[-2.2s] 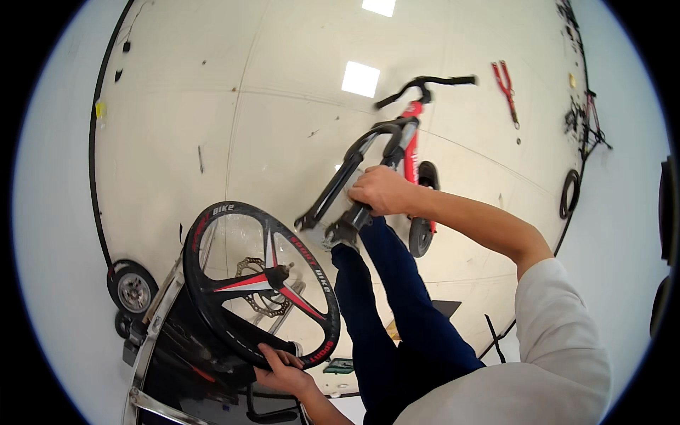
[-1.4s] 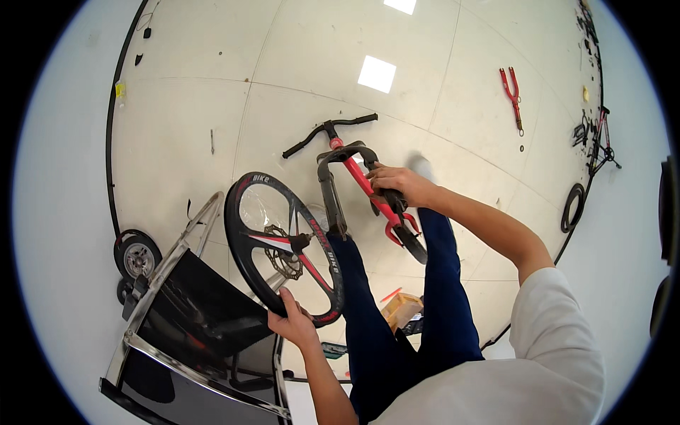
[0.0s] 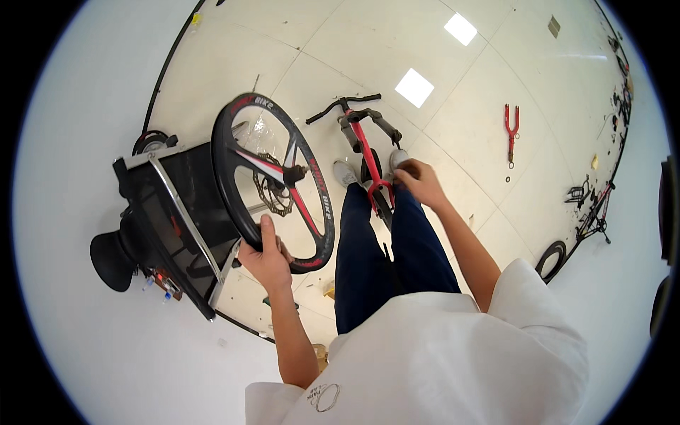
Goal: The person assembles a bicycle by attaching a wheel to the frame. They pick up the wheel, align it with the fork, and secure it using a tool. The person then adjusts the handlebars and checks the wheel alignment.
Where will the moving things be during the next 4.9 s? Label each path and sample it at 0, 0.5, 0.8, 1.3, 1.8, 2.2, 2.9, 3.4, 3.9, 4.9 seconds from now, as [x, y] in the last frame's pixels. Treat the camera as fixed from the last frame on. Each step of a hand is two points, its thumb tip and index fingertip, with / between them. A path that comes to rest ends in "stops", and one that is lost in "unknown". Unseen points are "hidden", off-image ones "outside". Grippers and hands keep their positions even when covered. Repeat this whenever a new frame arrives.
black three-spoke wheel with brake disc: [276, 181] [382, 150] [395, 198] [379, 174] [371, 157] [375, 159] [372, 148] [382, 145] [402, 173] [402, 173]
left hand: [264, 217]/[272, 234] [415, 194]/[403, 197] [476, 241]/[450, 222] [459, 193]/[434, 177] [447, 173]/[427, 161] [461, 190]/[439, 171] [436, 166]/[418, 155] [423, 174]/[402, 164] [324, 291]/[328, 295] [294, 343]/[297, 342]
right hand: [399, 171]/[398, 170] [444, 187]/[415, 164] [440, 215]/[428, 198] [418, 159]/[416, 160] [414, 141]/[412, 144] [424, 152]/[422, 152] [402, 139]/[403, 143] [419, 129]/[414, 130] [479, 213]/[475, 220] [433, 265]/[430, 266]

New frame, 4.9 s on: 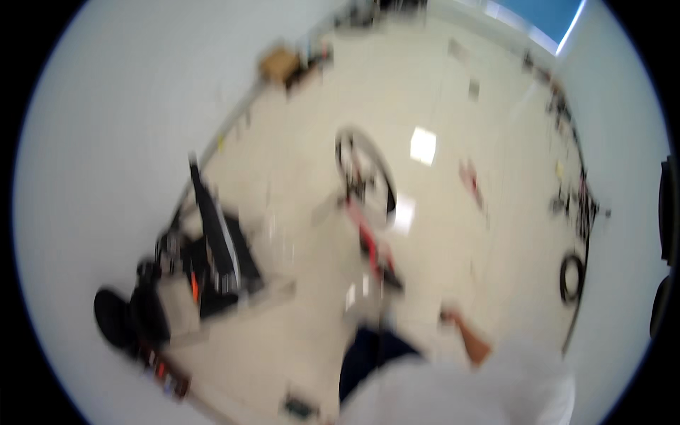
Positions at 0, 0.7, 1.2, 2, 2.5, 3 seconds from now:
black three-spoke wheel with brake disc: [364, 177] [364, 177] [338, 191] [341, 189] [343, 191] [341, 195]
left hand: outside [232, 362]/[235, 361] [207, 386]/[210, 389] [219, 351]/[222, 356] [233, 366]/[236, 370] [235, 368]/[238, 372]
right hand: [426, 308]/[426, 313] [380, 237]/[386, 240] [347, 184]/[356, 185] [347, 181]/[353, 186] [348, 184]/[351, 185] [346, 187]/[347, 187]

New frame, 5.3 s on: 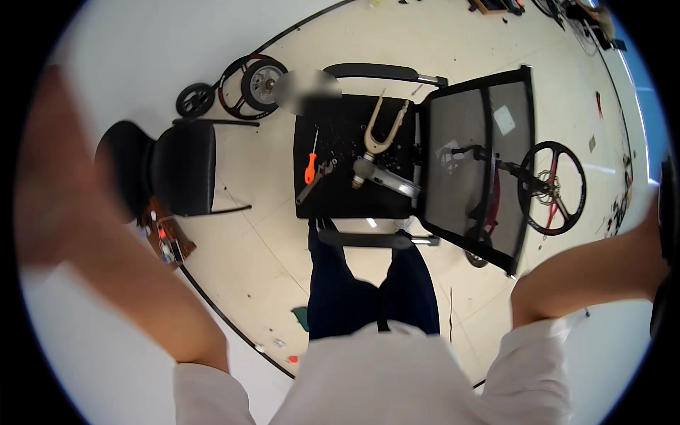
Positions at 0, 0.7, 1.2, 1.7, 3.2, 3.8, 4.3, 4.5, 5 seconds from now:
black three-spoke wheel with brake disc: [552, 188] [552, 188] [552, 188] [552, 188] [552, 188] [520, 166] [521, 160] [523, 158] [529, 160]
thin metal hex key: hidden [309, 163] [309, 163] hidden [556, 179] [551, 181] [548, 183] hidden hidden
small axle nut: hidden hidden [369, 202] hidden [555, 216] [562, 201] hidden hidden hidden

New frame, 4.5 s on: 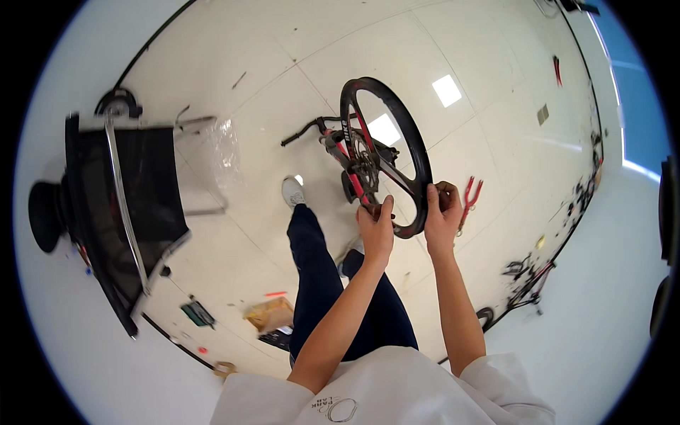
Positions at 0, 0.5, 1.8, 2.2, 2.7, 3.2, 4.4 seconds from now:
black three-spoke wheel with brake disc: [385, 156] [387, 161] [410, 171] [407, 167] [404, 162] [402, 162] [396, 163]
left hand: [386, 199]/[381, 209] [382, 175]/[361, 185] [400, 181]/[390, 178] [398, 177]/[389, 175] [393, 175]/[384, 172] [393, 176]/[383, 173] [387, 177]/[379, 173]
right hand: [431, 187]/[433, 190] [431, 193]/[435, 191] [362, 172]/[356, 169] [369, 167]/[363, 164] [363, 171]/[360, 159] [360, 162]/[354, 160] [420, 107]/[411, 119]

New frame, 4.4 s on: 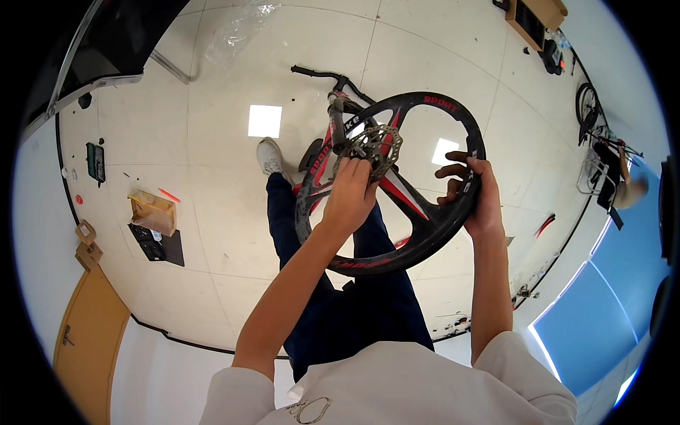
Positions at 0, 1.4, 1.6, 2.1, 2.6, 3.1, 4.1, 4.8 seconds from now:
black three-spoke wheel with brake disc: [389, 178] [382, 177] [363, 165] [332, 153] [320, 142] [329, 141] stops
left hand: [371, 184]/[369, 174] [350, 186]/[344, 178] [319, 172]/[313, 173] [303, 170]/[295, 164] [295, 161]/[294, 156] [294, 153]/[294, 150] [160, 210]/[170, 218] [91, 253]/[111, 256]
right hand: [473, 160]/[449, 159] [384, 183]/[381, 172] [363, 181]/[363, 169] [348, 175]/[349, 168] [355, 166]/[356, 161] [367, 168]/[366, 163] [323, 262]/[321, 260] [123, 290]/[127, 282]

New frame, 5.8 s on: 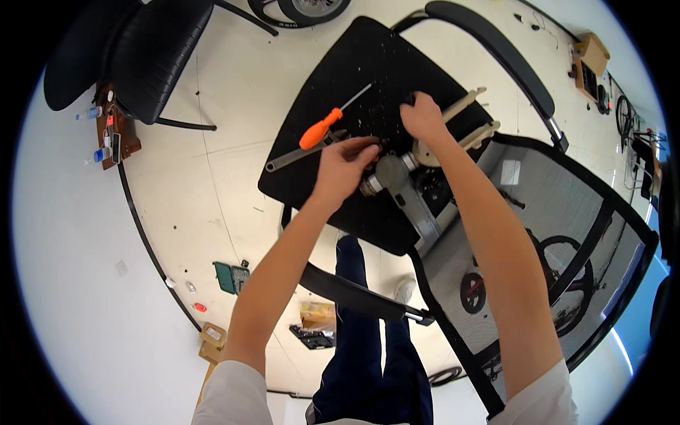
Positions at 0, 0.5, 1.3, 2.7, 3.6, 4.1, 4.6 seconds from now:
black three-spoke wheel with brake disc: [558, 287] [558, 287] [558, 287] [539, 285] [544, 288] stops
small axle nut: [408, 100] [465, 340] [543, 350] [547, 281] [549, 279] [550, 280] [546, 276]
left hand: [378, 150]/[378, 140] [417, 304]/[415, 294] [533, 308]/[530, 303] [514, 283]/[522, 276] [522, 285]/[526, 281] stops
right hand: [405, 108]/[410, 108] [461, 346]/[472, 328] [544, 350]/[544, 347] [550, 282]/[547, 280] [554, 278]/[546, 280] [555, 280]/[547, 280] [548, 279]/[545, 278]

